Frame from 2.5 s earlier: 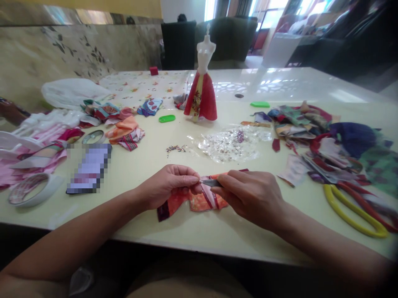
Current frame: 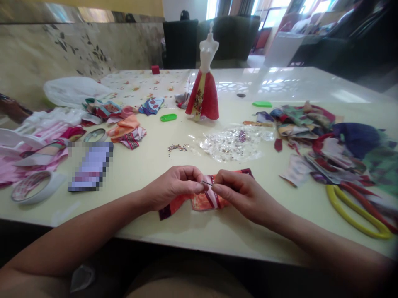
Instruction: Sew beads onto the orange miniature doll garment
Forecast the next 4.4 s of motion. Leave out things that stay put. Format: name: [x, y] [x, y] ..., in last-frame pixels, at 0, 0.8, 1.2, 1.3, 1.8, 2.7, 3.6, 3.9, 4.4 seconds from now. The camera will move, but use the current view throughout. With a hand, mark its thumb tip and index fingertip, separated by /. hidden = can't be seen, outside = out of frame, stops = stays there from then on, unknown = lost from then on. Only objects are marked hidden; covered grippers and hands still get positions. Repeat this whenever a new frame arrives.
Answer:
left hand: [206, 188]/[204, 186] [204, 179]/[200, 180] [201, 176]/[194, 176] [202, 177]/[195, 177] [202, 179]/[196, 179] stops
right hand: [211, 186]/[221, 196] [213, 188]/[220, 188] [214, 185]/[223, 187] [214, 187]/[222, 188] [214, 187]/[223, 189] [213, 187]/[224, 189] stops

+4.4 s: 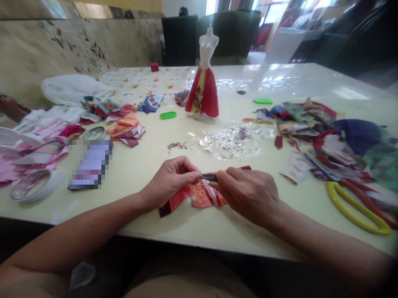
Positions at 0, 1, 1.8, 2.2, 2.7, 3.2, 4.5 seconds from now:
small metal tweezers: [212, 177] [214, 175] [214, 177] [217, 179] [215, 178] [216, 180] [220, 177]

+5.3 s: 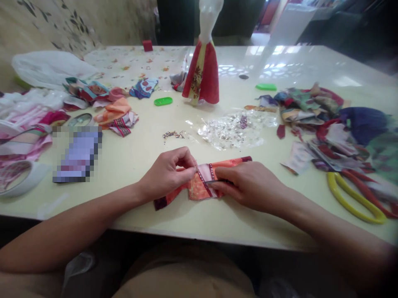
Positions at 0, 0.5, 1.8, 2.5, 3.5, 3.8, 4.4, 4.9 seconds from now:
orange miniature doll garment: [200, 185] [200, 185] [209, 182] [208, 182] stops
left hand: [195, 170]/[192, 171] [195, 179]/[195, 181] [200, 185]/[199, 188] [198, 185]/[196, 188] [197, 186]/[193, 190] stops
right hand: [214, 182]/[220, 185] [215, 183]/[223, 185] [219, 191]/[225, 191] [221, 184]/[231, 186] [223, 182]/[227, 186] [227, 181]/[226, 187] [228, 178]/[225, 185] [233, 180]/[228, 184]

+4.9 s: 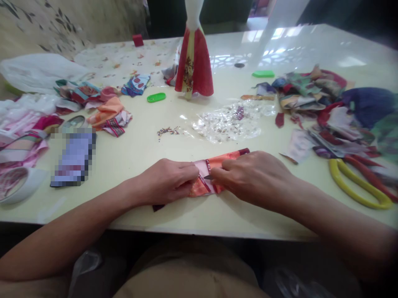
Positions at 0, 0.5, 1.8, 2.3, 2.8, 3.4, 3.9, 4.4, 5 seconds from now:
orange miniature doll garment: [201, 180] [201, 181] [201, 179] [201, 179] [202, 178] [195, 171] [195, 173] [194, 173] [202, 170]
small metal tweezers: [209, 177] [206, 176] [209, 175] [210, 173] [214, 169] [214, 188] [213, 193] [218, 180] [224, 162]
left hand: [192, 183]/[186, 187] [192, 183]/[188, 188] [191, 189]/[185, 193] [189, 189]/[185, 193] [189, 188]/[185, 194] [187, 158]/[181, 158] [188, 168]/[184, 169] [168, 188]/[168, 189] [155, 187]/[155, 188]
right hand: [229, 173]/[225, 178] [221, 174]/[220, 177] [218, 173]/[225, 178] [217, 173]/[225, 174] [219, 171]/[227, 174] [217, 192]/[228, 191] [212, 209]/[203, 183] [215, 194]/[206, 176] [223, 177]/[209, 169]

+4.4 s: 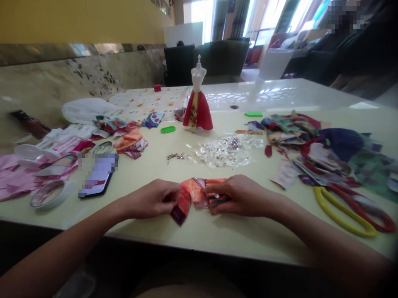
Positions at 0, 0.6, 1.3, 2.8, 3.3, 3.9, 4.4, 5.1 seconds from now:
orange miniature doll garment: [197, 193] [203, 190] [196, 192] [188, 194] [195, 196] stops
small metal tweezers: [215, 199] [219, 183] [223, 190] [202, 201] [197, 189] [189, 169] [201, 159] [196, 168]
left hand: [174, 202]/[174, 204] [163, 201]/[163, 203] [145, 188]/[141, 185] [162, 216]/[161, 217] [162, 202]/[159, 200] [178, 168]/[173, 168] [186, 160]/[185, 159] [187, 167]/[187, 166]
right hand: [212, 210]/[206, 195] [218, 195]/[208, 189] [222, 196]/[221, 199] [209, 207]/[193, 194] unknown

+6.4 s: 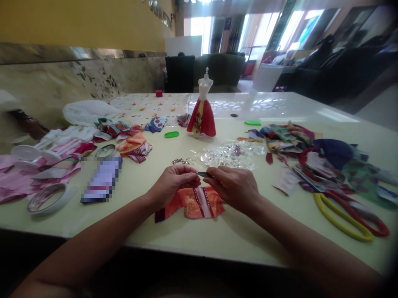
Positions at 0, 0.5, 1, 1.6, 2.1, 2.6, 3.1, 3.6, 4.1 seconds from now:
small metal tweezers: [205, 175] [205, 175] [207, 176] [208, 176] [207, 184] [208, 204] stops
left hand: [198, 174]/[196, 174] [198, 175]/[196, 176] [198, 175]/[197, 176] [199, 176]/[197, 177] [191, 178]/[191, 178] [185, 211]/[192, 214] [184, 210]/[193, 213] [185, 212]/[192, 214] [186, 214]/[194, 217]
right hand: [207, 179]/[210, 177] [206, 179]/[209, 177] [206, 177]/[209, 181] [204, 179]/[207, 184] [209, 188]/[214, 188] [218, 204]/[222, 207] [218, 205]/[220, 209] [218, 205]/[219, 210] [220, 202]/[220, 206]

